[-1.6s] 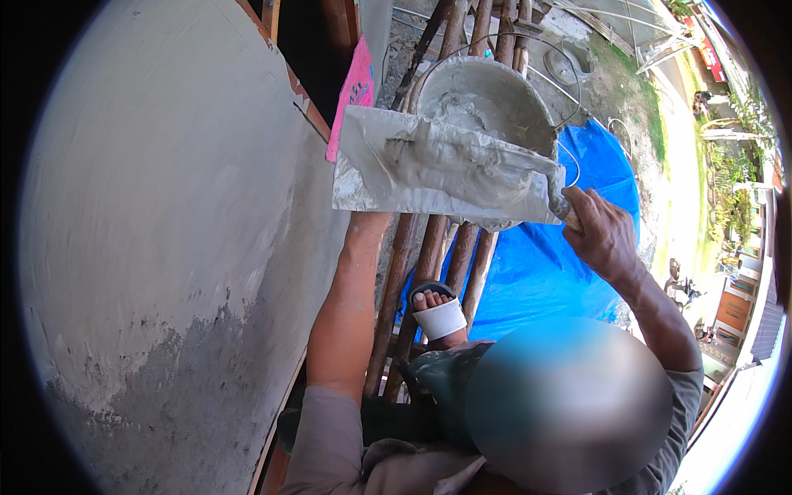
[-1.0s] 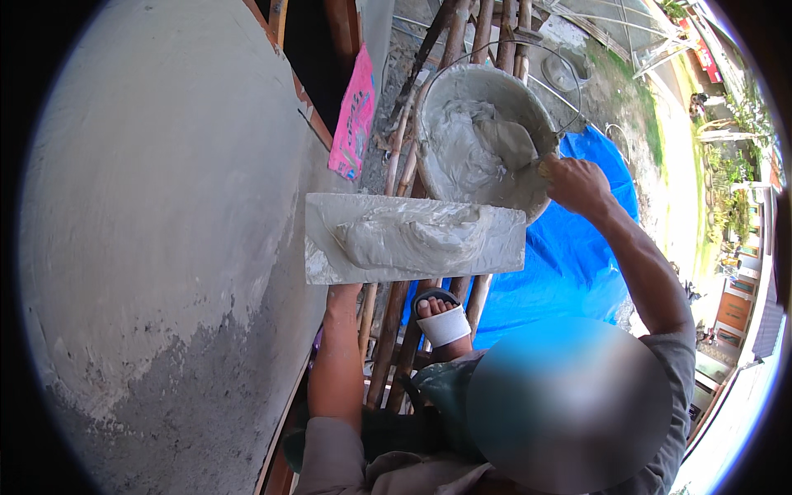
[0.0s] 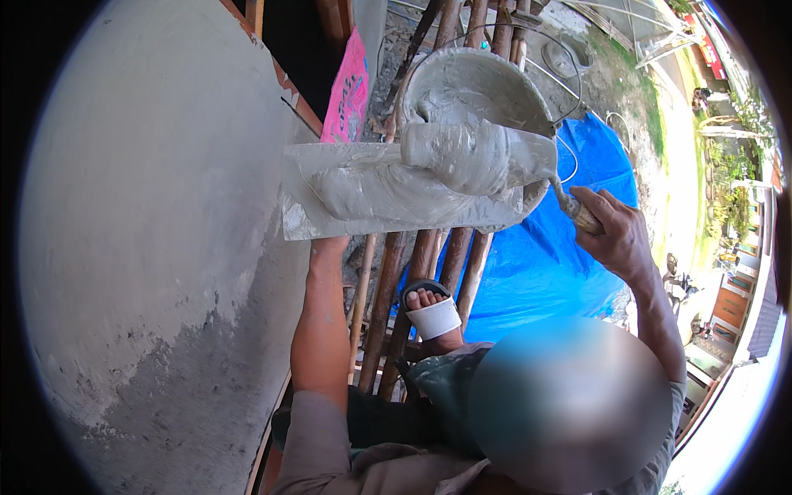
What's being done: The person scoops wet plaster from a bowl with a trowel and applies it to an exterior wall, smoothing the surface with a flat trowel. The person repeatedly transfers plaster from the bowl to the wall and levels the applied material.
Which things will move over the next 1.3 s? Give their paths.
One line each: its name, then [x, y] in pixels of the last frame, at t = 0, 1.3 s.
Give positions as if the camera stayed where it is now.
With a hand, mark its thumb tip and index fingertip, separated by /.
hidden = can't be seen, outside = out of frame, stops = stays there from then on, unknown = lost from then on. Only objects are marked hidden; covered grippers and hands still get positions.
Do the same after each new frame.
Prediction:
rectangular flat plastering trowel: [398, 192] [321, 294]
wooden-handled scooping trowel: [544, 171] [499, 198]
left hand: [343, 192]/[328, 165] [321, 320]/[302, 313]
right hand: [584, 231]/[576, 190] [322, 325]/[306, 312]

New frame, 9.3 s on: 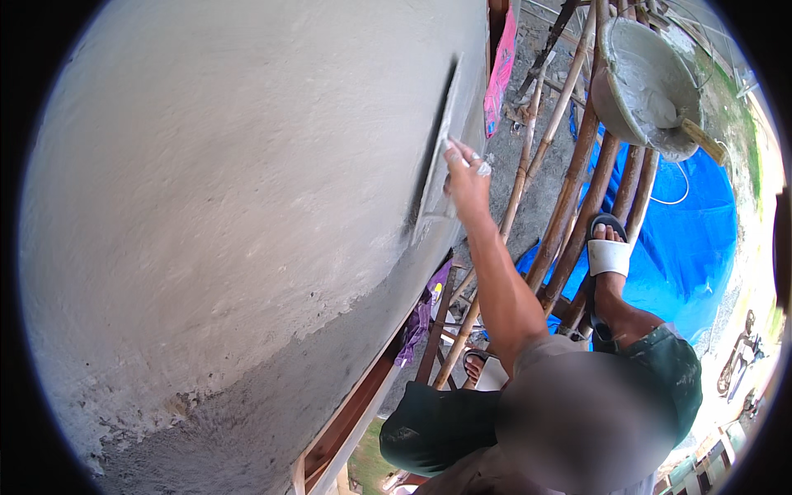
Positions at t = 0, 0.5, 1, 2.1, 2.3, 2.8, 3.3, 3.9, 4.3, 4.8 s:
rectangular flat plastering trowel: [439, 151] [464, 156] hidden [591, 23] [607, 29] [640, 45] [580, 52] [643, 83] [644, 104] [563, 135]
wooden-handled scooping trowel: [681, 123] [681, 123] [681, 123] [691, 116] [686, 96] [676, 150] [679, 135] [712, 101] [726, 79] [690, 125]
right hand: [444, 147]/[445, 145] [475, 146]/[465, 155] unknown

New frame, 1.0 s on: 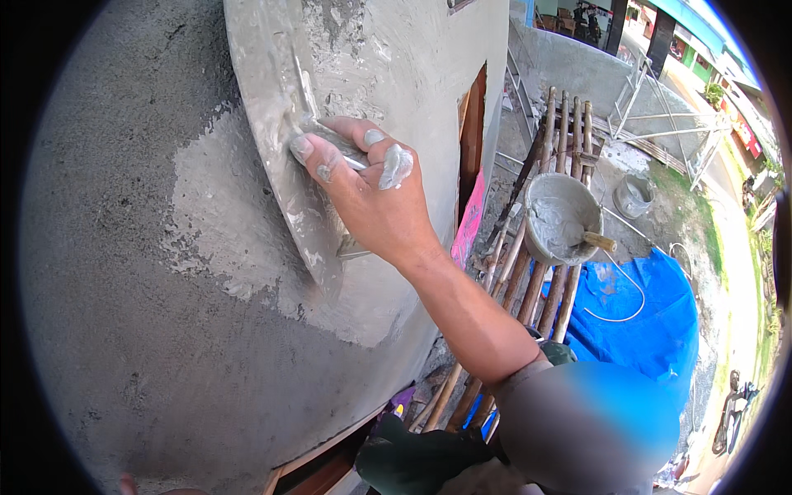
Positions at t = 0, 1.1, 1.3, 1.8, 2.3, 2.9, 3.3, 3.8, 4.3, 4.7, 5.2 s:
rectangular flat plastering trowel: [287, 136] [519, 186] [529, 188] [550, 193] [509, 208] [551, 220] [552, 234] [495, 266] [472, 242] [429, 195] hidden
wooden-handled scooping trowel: [583, 235] [594, 221] [592, 209] [584, 249] [584, 238] [598, 206] [608, 188] [595, 237] [587, 232] stops
right hand: [317, 139]/[333, 134] [610, 228]/[612, 225] [606, 223]/[607, 221] [590, 260]/[589, 259] [593, 254]/[592, 254] [612, 225]/[608, 208] [617, 222]/[617, 206] [607, 247]/[609, 240] [466, 252]/[464, 240] [434, 198]/[428, 202] unknown

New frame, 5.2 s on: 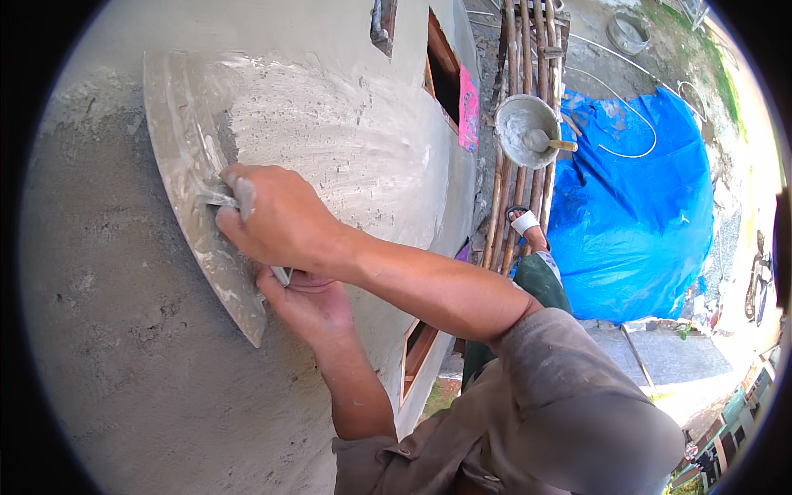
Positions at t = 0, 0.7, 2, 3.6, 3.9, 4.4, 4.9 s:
rectangular flat plastering trowel: [202, 192] [277, 207] [436, 159] [412, 98] [299, 137] [351, 133] [390, 156]
left hand: [259, 263]/[277, 227] [198, 455]/[168, 468] unknown
right hand: [239, 203]/[239, 189] [308, 241]/[307, 198] [441, 151]/[436, 160] [418, 90]/[415, 100] [337, 167]/[341, 147] [358, 148]/[362, 146] [396, 145]/[391, 157]

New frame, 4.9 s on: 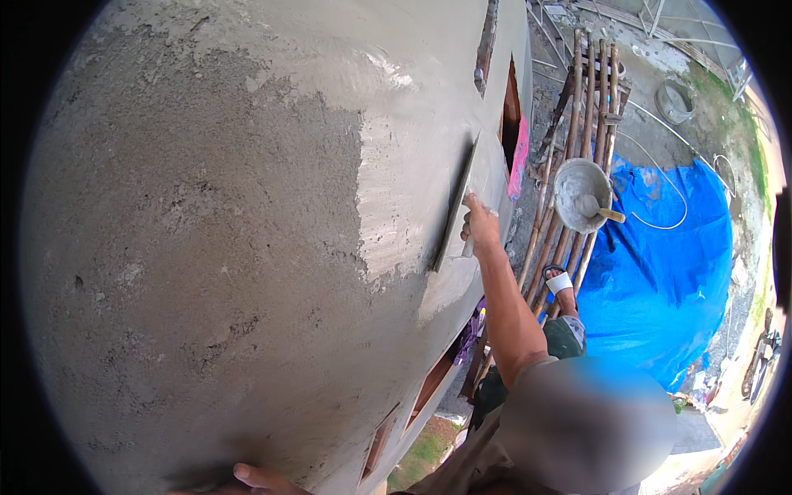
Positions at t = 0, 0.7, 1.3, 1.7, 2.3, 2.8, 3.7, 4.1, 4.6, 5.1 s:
rectangular flat plastering trowel: [460, 202] [382, 226] [323, 174] [483, 178] [444, 160] [470, 167] [433, 169] [475, 88] [410, 146] [491, 182]
left hand: [230, 473]/outside [241, 478]/outside [242, 485]/outside [235, 493]/outside unknown
right hand: [469, 193]/[461, 203] [407, 246]/[415, 222] [357, 198]/[378, 178] [485, 174]/[487, 178] [447, 182]/[463, 173] [471, 171]/[483, 174] [445, 209]/[451, 192] [472, 85]/[472, 75] [443, 185]/[450, 159] [487, 180]/[482, 190]

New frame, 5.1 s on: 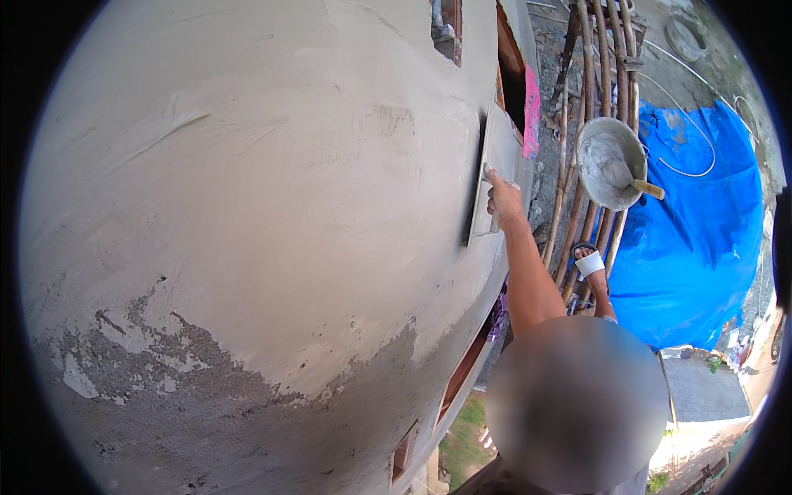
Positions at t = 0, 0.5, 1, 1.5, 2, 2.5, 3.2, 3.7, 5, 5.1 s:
rectangular flat plastering trowel: [490, 173] [356, 244] [419, 75] [388, 336] [508, 222] [376, 311] [500, 178] [501, 192] [478, 96] [447, 146]
right hand: [484, 171]/[480, 185] [387, 276]/[387, 249] [422, 90]/[432, 75] [421, 338]/[423, 310] [513, 215]/[511, 224] [416, 332]/[419, 306] [502, 176]/[499, 188] [502, 186]/[499, 197] [477, 95]/[478, 98] [468, 163]/[468, 157]

